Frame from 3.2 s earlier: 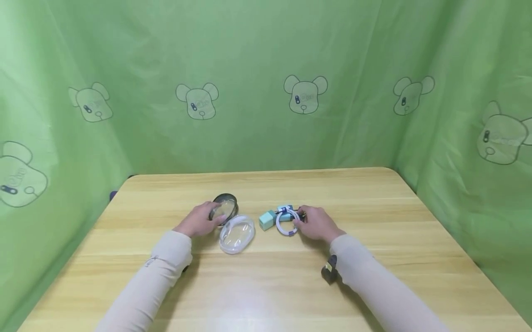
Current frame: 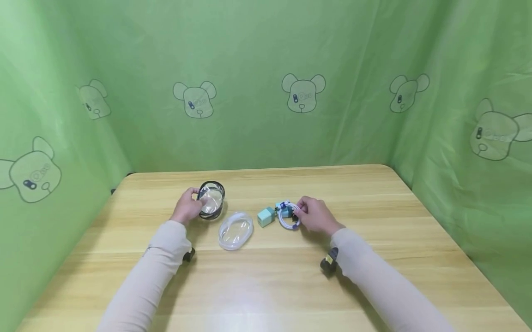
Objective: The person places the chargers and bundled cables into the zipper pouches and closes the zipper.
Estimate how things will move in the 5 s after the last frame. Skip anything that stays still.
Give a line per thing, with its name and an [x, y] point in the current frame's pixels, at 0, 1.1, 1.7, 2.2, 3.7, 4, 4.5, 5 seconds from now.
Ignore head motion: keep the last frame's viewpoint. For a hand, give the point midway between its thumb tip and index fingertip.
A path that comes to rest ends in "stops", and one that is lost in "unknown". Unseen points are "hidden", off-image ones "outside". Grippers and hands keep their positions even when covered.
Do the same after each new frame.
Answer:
clear zipper pouch with black trim: [210, 200] [208, 193] [206, 187] [209, 183] [211, 182] stops
coiled white cable with blue ties: [289, 215] [291, 214] [294, 213] [296, 212] [300, 209] stops
left hand: [218, 194] [219, 185] [216, 173] [214, 174] [218, 183] stops
right hand: [308, 211] [310, 209] [312, 208] [314, 208] [319, 207] stops

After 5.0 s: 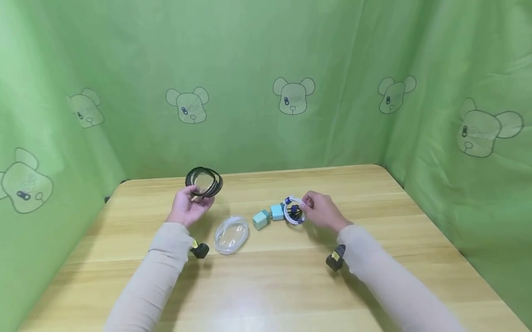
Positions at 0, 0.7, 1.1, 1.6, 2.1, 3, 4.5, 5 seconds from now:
clear zipper pouch with black trim: [204, 182] [212, 179] [217, 179] [220, 179] [223, 180] [231, 181] [243, 184] [247, 187]
coiled white cable with blue ties: [295, 210] [295, 209] [294, 207] [293, 203] [292, 198] [290, 193] [286, 188] [284, 186]
left hand: [213, 186] [222, 185] [227, 186] [229, 186] [232, 186] [238, 187] [250, 189] [254, 192]
right hand: [314, 205] [314, 205] [314, 202] [313, 199] [312, 194] [310, 188] [306, 183] [303, 181]

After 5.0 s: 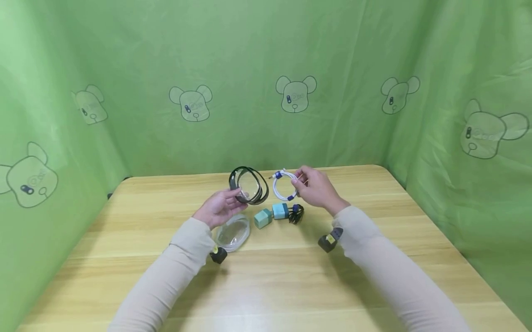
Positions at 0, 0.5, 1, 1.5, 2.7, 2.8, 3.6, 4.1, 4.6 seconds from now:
clear zipper pouch with black trim: [249, 185] [252, 186] [253, 189] [256, 190] [262, 190] stops
coiled white cable with blue ties: [285, 185] [283, 184] [281, 183] [279, 183] [277, 185] stops
left hand: [255, 190] [258, 192] [260, 193] [263, 194] [265, 192] [266, 192] [268, 191] [267, 190] [264, 186]
right hand: [305, 181] [303, 180] [301, 178] [299, 178] [295, 180] stops

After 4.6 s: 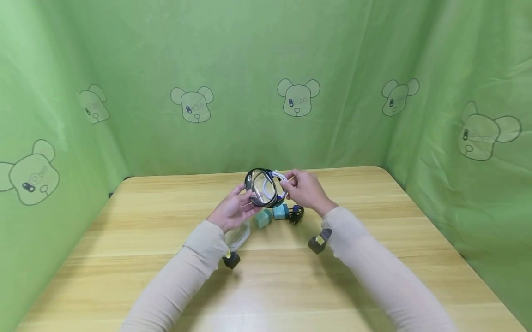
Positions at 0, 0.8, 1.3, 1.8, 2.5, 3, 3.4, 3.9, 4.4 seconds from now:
coiled white cable with blue ties: [275, 186] [270, 189] [270, 190] [269, 189] [268, 189] [264, 187] stops
right hand: [295, 182] [293, 183] [294, 184] [294, 184] [296, 184] [297, 181] [298, 185] [298, 191] [296, 196]

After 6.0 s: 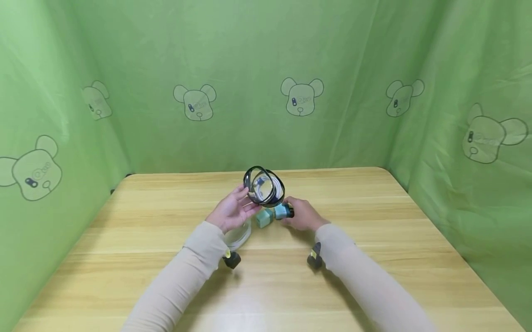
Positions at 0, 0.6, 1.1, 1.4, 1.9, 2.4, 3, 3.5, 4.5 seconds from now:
light blue charger: [283, 211] [283, 212] [283, 211] [283, 209] [284, 206] [285, 202] [286, 199] [289, 196] [290, 187]
right hand: [295, 212] [296, 213] [297, 210] [297, 209] [298, 205] [300, 202] [302, 198] [303, 194] [306, 187]

